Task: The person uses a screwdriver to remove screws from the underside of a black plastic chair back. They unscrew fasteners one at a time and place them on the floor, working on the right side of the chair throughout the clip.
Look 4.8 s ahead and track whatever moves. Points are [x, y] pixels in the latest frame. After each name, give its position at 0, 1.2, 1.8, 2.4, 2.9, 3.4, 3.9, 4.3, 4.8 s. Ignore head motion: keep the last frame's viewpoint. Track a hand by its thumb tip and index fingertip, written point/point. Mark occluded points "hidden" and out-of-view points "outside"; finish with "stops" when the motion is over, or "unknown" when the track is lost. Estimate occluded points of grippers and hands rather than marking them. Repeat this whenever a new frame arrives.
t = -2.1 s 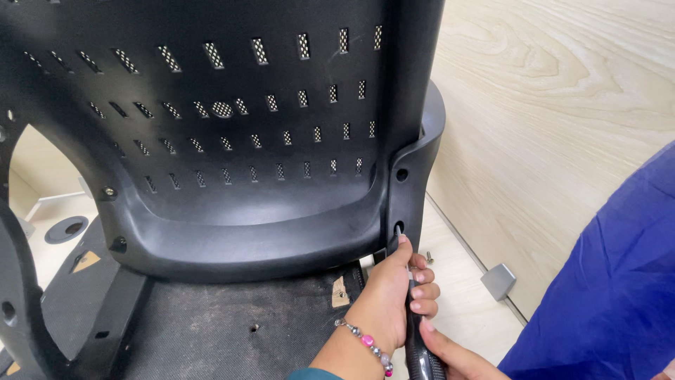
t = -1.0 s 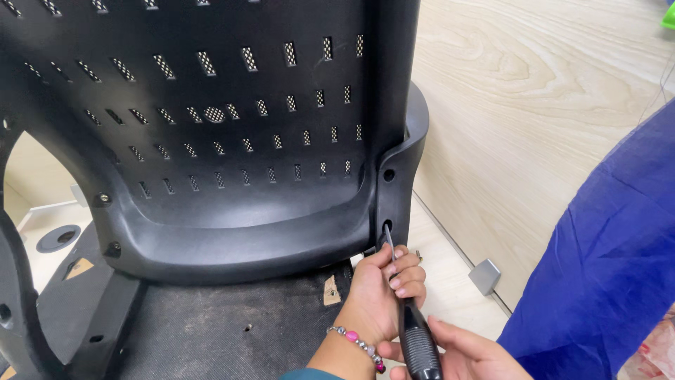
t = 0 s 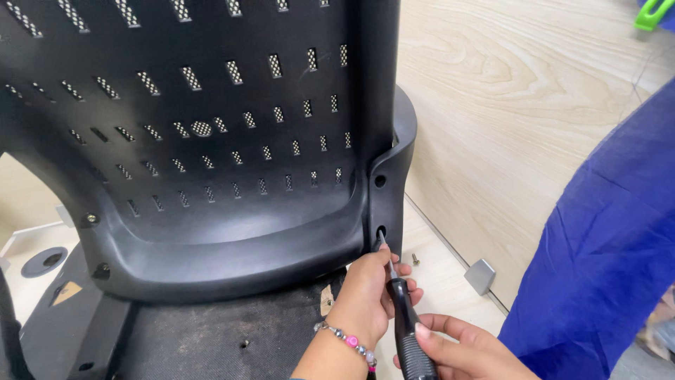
black-handled screwdriver: [403, 308] [397, 316] [400, 314] [402, 314] [404, 312] [390, 323] [396, 313] [405, 304] [418, 294]
left hand: [383, 245]/[397, 263] [379, 242]/[392, 262] [391, 250]/[394, 259] [388, 250]/[401, 261] [383, 253]/[398, 264] [378, 250]/[386, 266] [381, 252]/[394, 259] [385, 246]/[394, 252] [386, 264]/[369, 276]
right hand: [424, 331]/[412, 327] [417, 327]/[391, 335] [422, 326]/[400, 336] [417, 333]/[414, 329] [430, 327]/[406, 350] [417, 332]/[393, 354] [406, 338]/[402, 349] [427, 321]/[387, 334] [436, 303]/[393, 300]

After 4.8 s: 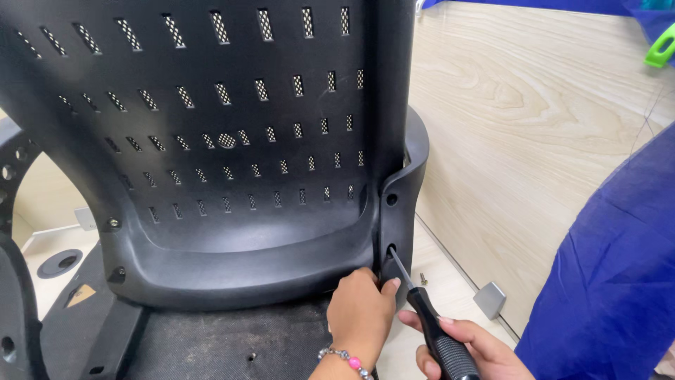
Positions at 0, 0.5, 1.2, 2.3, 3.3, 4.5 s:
black-handled screwdriver: [426, 312] [432, 311] [433, 317] [430, 315] [440, 319] [425, 308]
left hand: [395, 281]/[377, 292] [392, 266]/[384, 280] [391, 263]/[381, 277] [385, 263]/[375, 281] stops
right hand: [444, 323]/[401, 317] [449, 320]/[417, 314] [450, 319]/[433, 325] [446, 334]/[427, 307] [456, 330]/[430, 318] [434, 330]/[424, 309]

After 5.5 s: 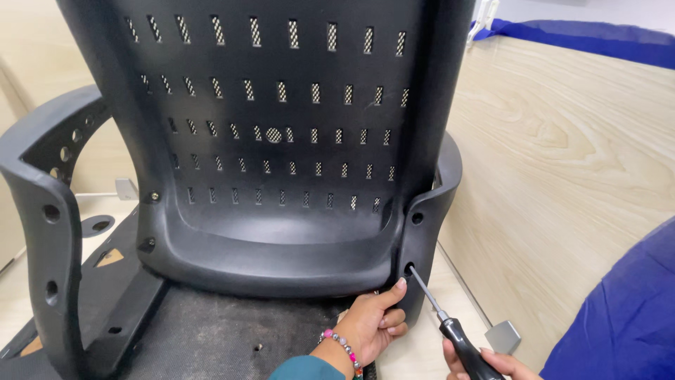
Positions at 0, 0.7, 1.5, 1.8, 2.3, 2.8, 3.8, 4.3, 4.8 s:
black-handled screwdriver: [454, 331] [441, 327] [456, 328] [436, 335] [450, 336] [433, 330] [443, 343] [439, 347] [430, 347]
right hand: [481, 347]/[439, 339] [449, 354]/[444, 330] [464, 363]/[461, 328] [435, 363]/[437, 321] [469, 358]/[440, 329] outside/[438, 316] [460, 373]/[432, 352] outside/[430, 356] outside/[435, 349]

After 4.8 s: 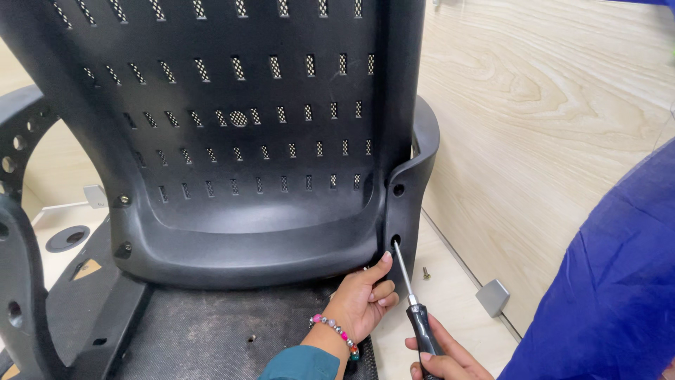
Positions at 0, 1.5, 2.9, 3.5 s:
black-handled screwdriver: [419, 318] [414, 303] [427, 300] [423, 302]
left hand: [387, 253]/[379, 268] [382, 252]/[377, 268] [385, 255]/[383, 271] [408, 258]/[423, 268]
right hand: [427, 355]/[424, 320] [419, 300]/[410, 324] [421, 316]/[417, 272] [425, 322]/[424, 275]

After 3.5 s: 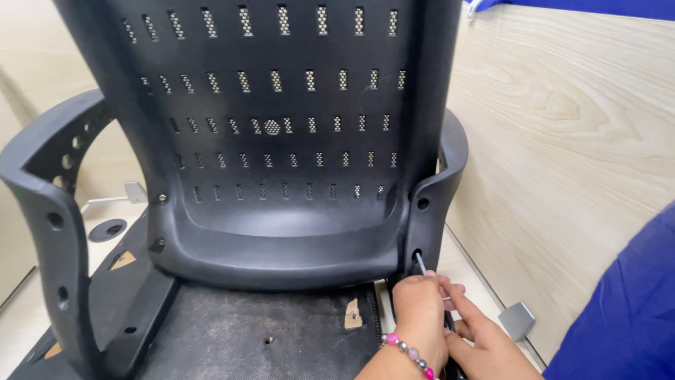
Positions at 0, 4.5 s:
left hand: [431, 271]/[446, 282] [421, 260]/[433, 271]
right hand: [447, 338]/[447, 289] [436, 333]/[408, 351]

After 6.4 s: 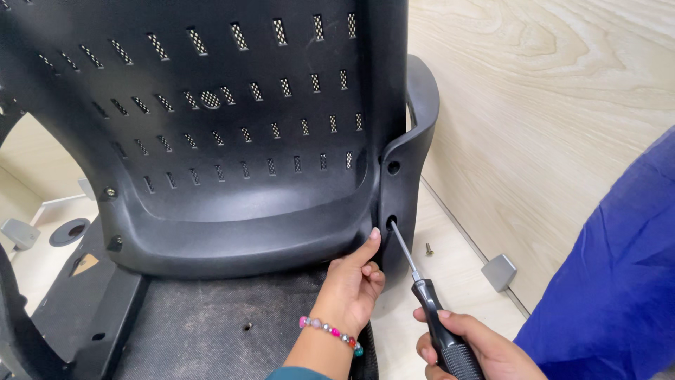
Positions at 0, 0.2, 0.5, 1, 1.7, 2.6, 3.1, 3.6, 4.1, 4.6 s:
black-handled screwdriver: [429, 300] [432, 300] [438, 304] [436, 309] [430, 312] [440, 311] [438, 316] [439, 288] [412, 291] [444, 311]
left hand: [377, 229]/[373, 244] [382, 230]/[377, 246] [388, 237]/[379, 250] [387, 241]/[377, 255] [387, 241]/[378, 256] [388, 241]/[377, 257] [390, 242]/[385, 254] [337, 171]/[389, 189] [307, 172]/[325, 179] [382, 263]/[377, 266]
right hand: [441, 311]/[407, 312] [444, 306]/[414, 315] [440, 320]/[422, 314] [445, 320]/[420, 314] [436, 336]/[420, 321] [450, 333]/[427, 324] [434, 358]/[437, 339] [440, 339]/[445, 302] [423, 349]/[424, 307] [454, 334]/[438, 335]

